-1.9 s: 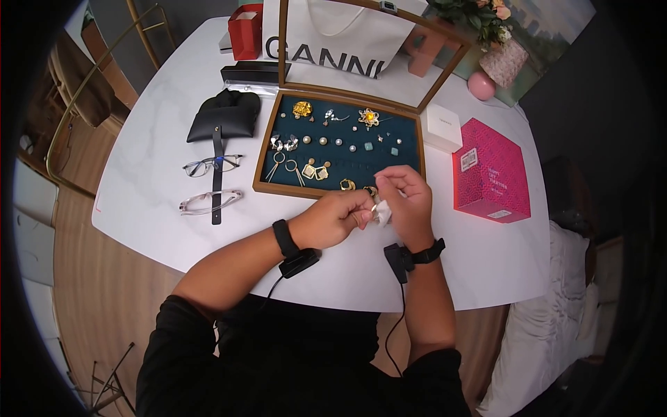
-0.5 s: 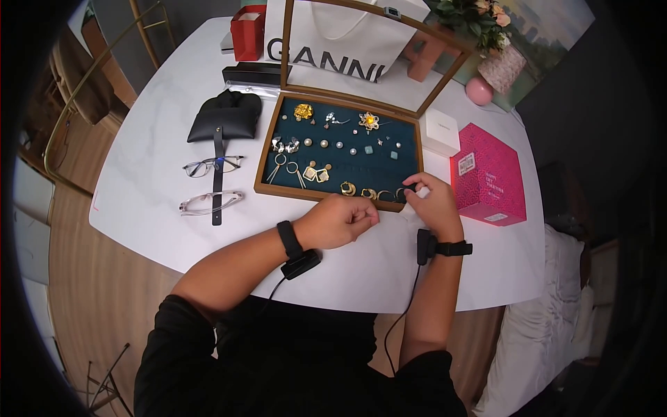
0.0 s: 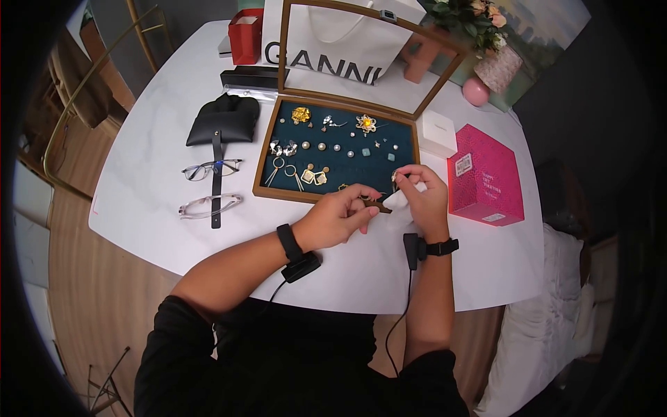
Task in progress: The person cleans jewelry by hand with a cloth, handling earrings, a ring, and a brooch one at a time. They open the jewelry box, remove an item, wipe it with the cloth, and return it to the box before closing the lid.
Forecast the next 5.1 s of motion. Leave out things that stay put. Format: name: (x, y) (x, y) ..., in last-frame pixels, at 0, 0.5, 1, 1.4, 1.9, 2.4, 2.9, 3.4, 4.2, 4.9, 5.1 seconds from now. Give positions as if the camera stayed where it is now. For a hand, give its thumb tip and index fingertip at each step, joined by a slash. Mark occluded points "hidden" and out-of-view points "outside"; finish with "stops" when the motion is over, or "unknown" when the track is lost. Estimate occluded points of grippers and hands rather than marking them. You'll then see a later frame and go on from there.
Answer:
white cleaning cloth: (398, 199) (382, 213) (378, 206) (383, 205) (390, 196) (380, 204) (382, 203) (375, 208) (380, 195) (372, 194) (387, 192)
gold hoop earring: (394, 180) (372, 192) (371, 197) (382, 221) (383, 222) (382, 218) (377, 204) (365, 186) (366, 195) (363, 187) (363, 187)
left hand: (374, 212)/(377, 202) (371, 206)/(369, 207) (369, 214)/(365, 214) (374, 233)/(374, 228) (379, 235)/(379, 229) (376, 233)/(372, 229) (374, 216)/(373, 217) (367, 197)/(367, 200) (369, 207)/(365, 209) (363, 197)/(364, 203) (362, 191)/(362, 201)
right hand: (398, 176)/(399, 172) (377, 189)/(374, 182) (374, 186)/(373, 181) (369, 183)/(371, 178) (366, 188)/(367, 182) (373, 187)/(372, 180) (379, 179)/(379, 170) (373, 182)/(372, 176) (390, 175)/(385, 169) (374, 186)/(372, 168) (391, 181)/(387, 163)

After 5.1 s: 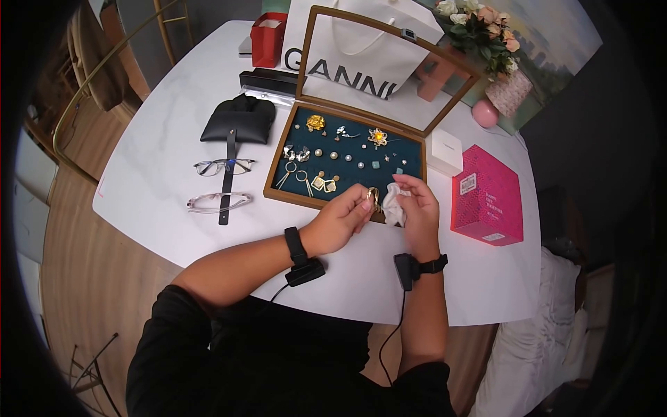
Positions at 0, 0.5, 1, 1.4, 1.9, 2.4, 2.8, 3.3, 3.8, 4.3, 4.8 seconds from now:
white cleaning cloth: (394, 204) (398, 214) (422, 206) (421, 196) (411, 173) (416, 196) (397, 212) (393, 213) stops
gold hoop earring: (373, 197) (379, 204) (411, 200) (407, 202) stops
teal square stud earring: (399, 171) (399, 171) (399, 171) (399, 171) (400, 169) (397, 183) (378, 205) stops
left hand: (371, 201)/(370, 211) (375, 213)/(375, 217) (377, 221)/(382, 218) (375, 221)/(381, 220) (373, 221)/(381, 219) (372, 201)/(383, 206) (368, 198)/(376, 214) (371, 203)/(371, 221) (374, 205)/(372, 225) (368, 200)/(371, 218) (373, 205)/(371, 222)
right hand: (399, 194)/(396, 177) (382, 205)/(382, 204) (413, 201)/(420, 203) (411, 193)/(417, 189) (399, 174)/(403, 166) (398, 190)/(399, 178) (383, 211)/(381, 200) (386, 204)/(389, 189) (378, 199)/(385, 194) stops

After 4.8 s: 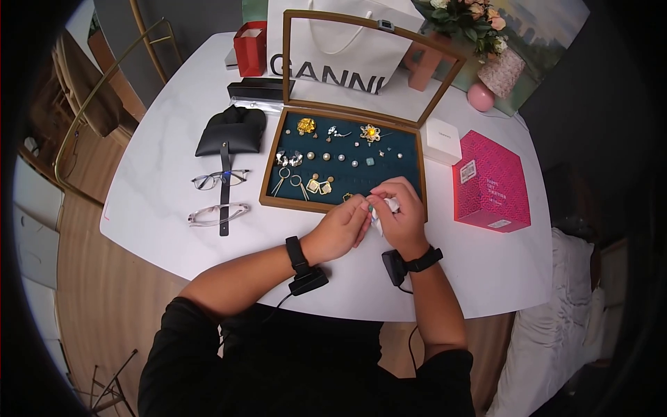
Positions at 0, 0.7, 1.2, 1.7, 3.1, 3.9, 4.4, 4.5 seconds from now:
white cleaning cloth: (385, 212) (395, 218) (397, 217) (421, 207) hidden hidden (411, 177) (411, 178)
teal square stud earring: (370, 205) (373, 204) (377, 206) (408, 182) (406, 164) (394, 160) stops
left hand: (367, 203)/(367, 221) (368, 206)/(370, 218) (369, 206)/(370, 220) (374, 208)/(382, 217) (378, 225)/(382, 231) (378, 229)/(384, 231) stops
right hand: (372, 197)/(377, 191) (379, 206)/(379, 190) (379, 215)/(377, 201) (408, 189)/(411, 179) (410, 166)/(414, 167) (400, 160)/(400, 157) stops

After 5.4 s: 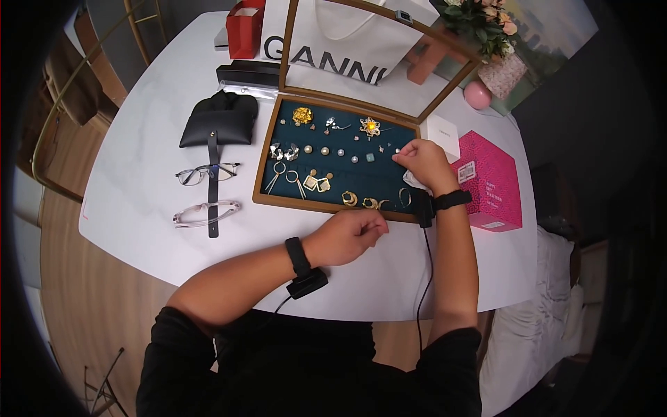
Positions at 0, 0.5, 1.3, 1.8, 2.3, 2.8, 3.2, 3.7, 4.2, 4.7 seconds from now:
teal square stud earring: (396, 155) (408, 159) stops
right hand: (396, 158)/(404, 157) (408, 164)/(410, 158) stops

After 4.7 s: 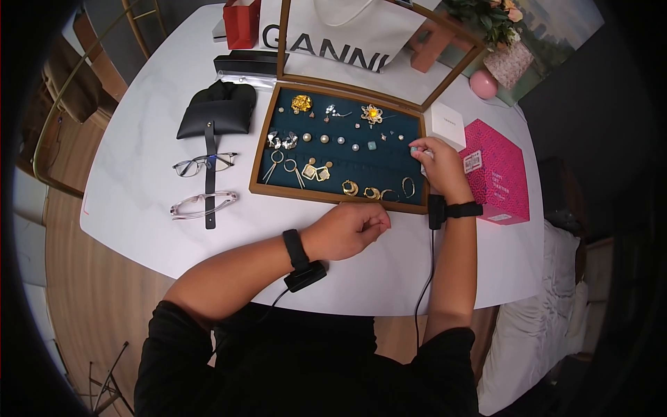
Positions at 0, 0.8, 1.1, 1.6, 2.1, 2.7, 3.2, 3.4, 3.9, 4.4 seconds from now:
white cleaning cloth: (425, 167) (424, 168) (425, 172) (424, 175) (423, 179) (424, 176) (425, 175) (428, 175) (387, 176) (387, 163)
right hand: (416, 154)/(416, 146) (413, 160)/(410, 149) (414, 160)/(411, 149) (413, 157)/(412, 153) (415, 161)/(415, 151) (415, 159)/(413, 151) (414, 164)/(410, 148) (417, 162)/(416, 144) (373, 159)/(371, 142) (376, 149)/(378, 140)

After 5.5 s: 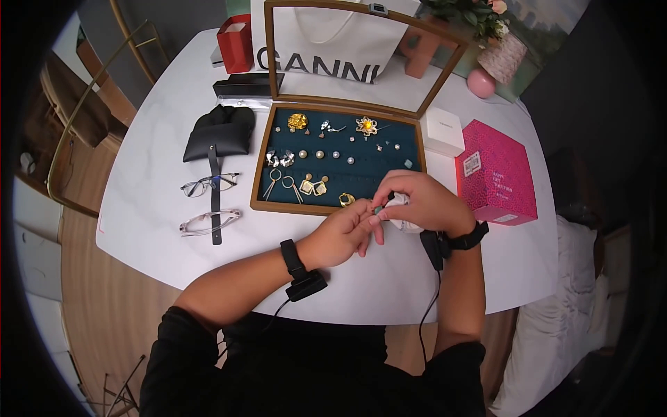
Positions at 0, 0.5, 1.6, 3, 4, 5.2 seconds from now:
white cleaning cloth: (401, 214) (402, 226) (387, 222) (390, 218) (399, 218) (403, 179)
teal square stud earring: (377, 211) (384, 220) (375, 217) (377, 213) (376, 207) (391, 158)
left hand: (377, 218)/(381, 223) (377, 223)/(381, 237) (373, 231)/(376, 239) (369, 217)/(373, 230) (368, 213)/(373, 223) (372, 222)/(377, 224)
right hand: (383, 216)/(381, 204) (389, 227)/(383, 215) (382, 222)/(376, 209) (386, 212)/(381, 200) (381, 218)/(377, 204) (390, 161)/(387, 153)

